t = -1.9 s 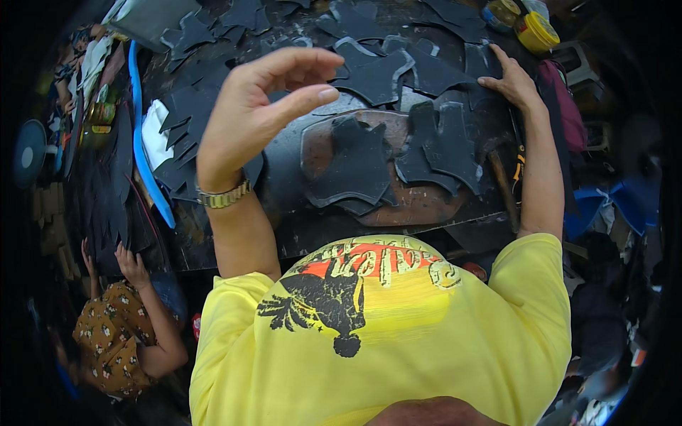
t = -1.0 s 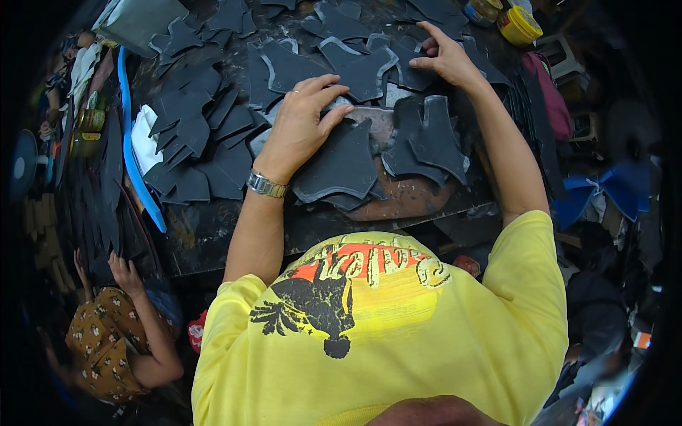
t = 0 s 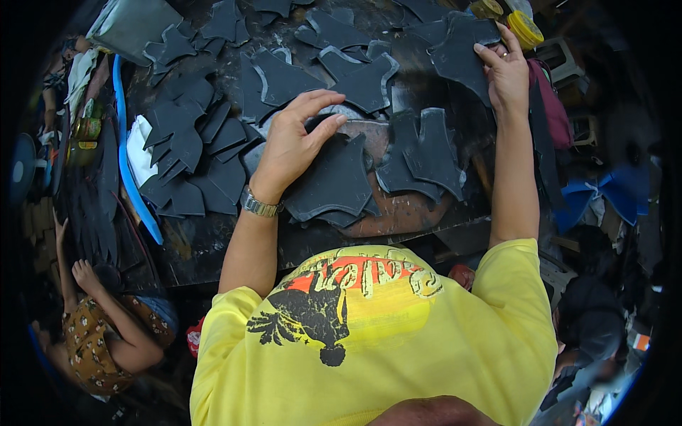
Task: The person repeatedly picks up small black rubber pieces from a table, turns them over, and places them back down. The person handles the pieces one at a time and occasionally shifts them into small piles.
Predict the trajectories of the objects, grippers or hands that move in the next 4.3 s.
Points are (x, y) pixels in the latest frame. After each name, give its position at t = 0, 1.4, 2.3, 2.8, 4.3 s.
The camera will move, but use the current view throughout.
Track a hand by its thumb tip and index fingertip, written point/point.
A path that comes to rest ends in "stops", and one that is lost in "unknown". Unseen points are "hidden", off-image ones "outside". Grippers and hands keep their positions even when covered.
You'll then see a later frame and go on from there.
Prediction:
black rubber piece with pale edge: (464, 51) (383, 68) (353, 105) (285, 69) (280, 76)
black rubber piece: (364, 82) (332, 83) (300, 92) (245, 99) (240, 108)
left hand: (340, 120)/(340, 102) (291, 85)/(310, 71) (262, 93)/(303, 72) (261, 86)/(269, 76) (259, 92)/(267, 87)
right hand: (475, 45)/(488, 21) (420, 81)/(429, 42) (385, 82)/(390, 27) (424, 123)/(427, 80) (458, 46)/(459, 27)

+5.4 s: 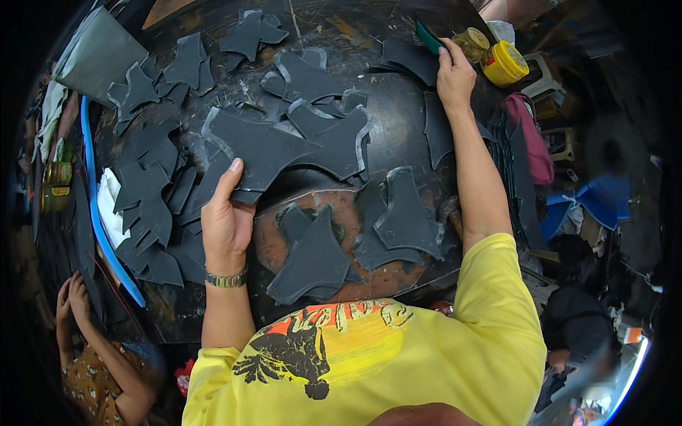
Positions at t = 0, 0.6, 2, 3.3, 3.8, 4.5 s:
black rubber piece with pale edge: (254, 145) (254, 148) (258, 148) (232, 137) (201, 143) (165, 149)
black rubber piece: (215, 179) (214, 180) (218, 180) (194, 180) (181, 184) (153, 202)
black rubber piece with green underside: (428, 38) (435, 40) (405, 53) stops
black rubber piece with green underside: (305, 77) (305, 77) (305, 77) (305, 77) (305, 77) (308, 59)
left hand: (231, 164)/(243, 155) (229, 166)/(239, 156) (235, 164)/(245, 156) (213, 155)/(220, 145) (191, 159)/(193, 149) (155, 173)/(157, 161)
right hand: (441, 50)/(441, 40) (448, 47)/(449, 44) (414, 61)/(423, 47) (358, 109)/(352, 65) (350, 98)/(335, 59) (331, 68)/(317, 46)

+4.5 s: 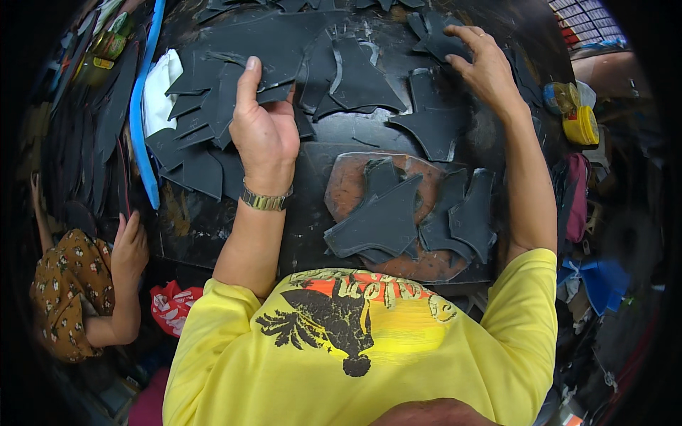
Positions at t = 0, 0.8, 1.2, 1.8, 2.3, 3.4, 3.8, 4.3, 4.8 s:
black rubber piece with pale edge: (272, 45) (252, 43) (256, 43) (254, 42) (265, 44) (398, 91) (453, 69) (440, 71) (346, 67)
black rubber piece: (229, 94) (220, 98) (222, 97) (222, 94) (224, 92) (336, 105) (371, 94) (373, 93) (285, 92)
black rubber piece with green underside: (439, 36) (383, 28) (368, 58) (381, 26) (446, 45) stops
left hand: (250, 63)/(254, 53) (236, 64)/(238, 55) (241, 62)/(244, 54) (240, 61)/(243, 53) (245, 62)/(247, 53) (365, 87)/(386, 96) (348, 73)/(386, 88) (351, 78)/(378, 86) (333, 74)/(339, 67)
right hand: (454, 54)/(450, 30) (400, 38)/(391, 17) (383, 70)/(366, 48) (401, 37)/(395, 16) (351, 97)/(338, 72) (439, 117)/(437, 74) (484, 101)/(483, 71) (468, 109)/(467, 78) (471, 104)/(474, 60)

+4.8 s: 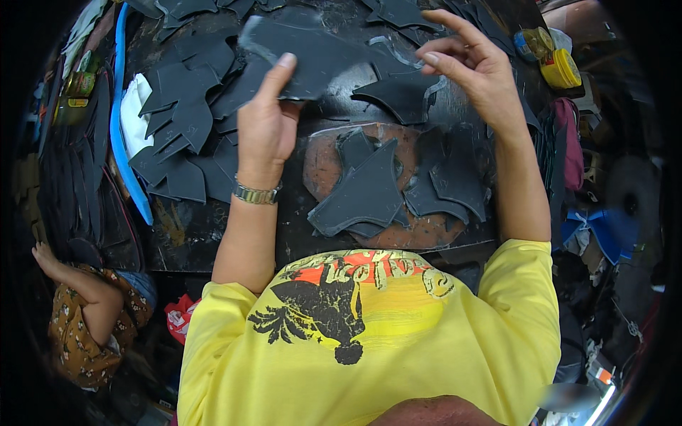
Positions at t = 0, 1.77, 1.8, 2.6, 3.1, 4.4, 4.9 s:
black rubber piece: (245, 87) (238, 90) (238, 89) (239, 86) (234, 84) (237, 76) (230, 65)
black rubber piece: (403, 96) (402, 82) (402, 82) (407, 86) stops
black rubber piece with green underside: (458, 173) (458, 173) (458, 173) (458, 173) (458, 173) (457, 162) (475, 170)
left hand: (286, 60)/(293, 53) (269, 65)/(274, 57) (269, 65)/(274, 57) (270, 61)/(277, 54) (265, 58)/(268, 49) (273, 46)/(276, 34) (260, 44)/(263, 35)
right hand: (431, 60)/(426, 16) (436, 86)/(437, 51) (427, 90)/(427, 51) (462, 88)/(470, 63) (484, 69)/(479, 34) (465, 178)/(470, 156) (483, 181)/(486, 158)

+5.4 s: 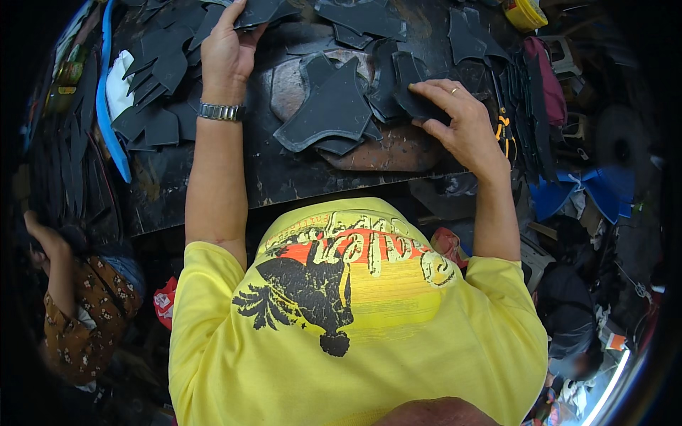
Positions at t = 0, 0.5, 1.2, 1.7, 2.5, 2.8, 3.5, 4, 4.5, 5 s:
black rubber piece with pale edge: (258, 10) (258, 9) (260, 4) (261, 4) (264, 4) (265, 3) outside (278, 2) (301, 4) (332, 15)
black rubber piece: (207, 26) (208, 27) (211, 26) (211, 26) (214, 26) (215, 25) (217, 23) (224, 24) (250, 23) (267, 25)
black rubber piece with green underside: (416, 87) (429, 72) (426, 94) (460, 79) (426, 92) (426, 92) (483, 97) (478, 89) (429, 75) (452, 61)
black rubber piece: (385, 85) (385, 85) (385, 85) (385, 85) (413, 80) (413, 77) (417, 89) stops
left hand: (236, 2)/outside (236, 4)/(239, 0) (239, 5)/(244, 1) (241, 4)/(244, 1) (245, 4)/(248, 1) (245, 3)/(249, 1) (252, 3)/(256, 0) (261, 4)/(264, 2) (285, 6)/(292, 7) (294, 2)/(319, 4)
right hand: (428, 120)/(419, 85) (446, 95)/(445, 67) (442, 126)/(437, 97) (470, 101)/(472, 80) (442, 128)/(433, 96) (441, 130)/(433, 97) (510, 126)/(491, 103) (454, 104)/(465, 63) (444, 66)/(440, 31) (493, 54)/(493, 39)

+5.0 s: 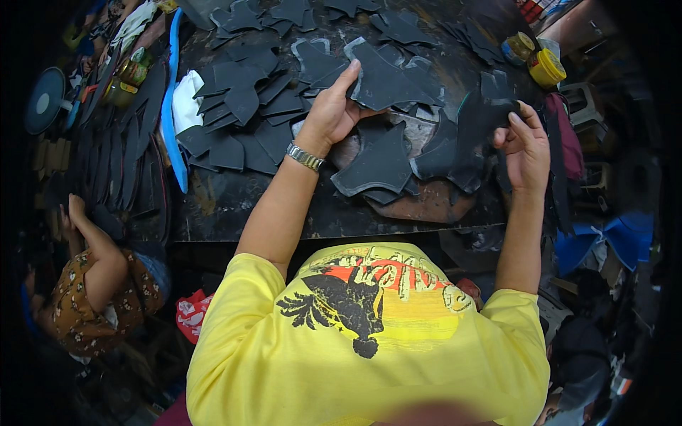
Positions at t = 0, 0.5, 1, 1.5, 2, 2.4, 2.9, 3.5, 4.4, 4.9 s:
black rubber piece with pale edge: (384, 79) (373, 62) (368, 54) (368, 69) (352, 64) stops
black rubber piece: (330, 81) hidden hidden hidden (300, 71) stops
black rubber piece with green underside: (480, 126) (419, 88) (404, 90) (459, 89) (507, 156) (463, 162) (495, 151) (520, 155) (454, 148) (532, 163)
black rubber piece: (439, 152) (439, 152) (439, 152) (439, 152) (439, 152) (439, 152) (460, 147) (494, 162) (461, 197) (505, 167)
left hand: (354, 64)/(374, 68) (364, 70)/(377, 71) (368, 77)/(376, 82) (350, 69)/(356, 66) (335, 65)/(341, 61) stops
right hand: (514, 118)/(514, 103) (459, 107)/(461, 97) (451, 108)/(456, 99) (499, 106)/(498, 99) (525, 133)/(525, 125) (462, 163)/(480, 119) (513, 132)/(524, 110) (526, 142)/(531, 130) (472, 173)/(476, 153) (541, 155)/(547, 147)

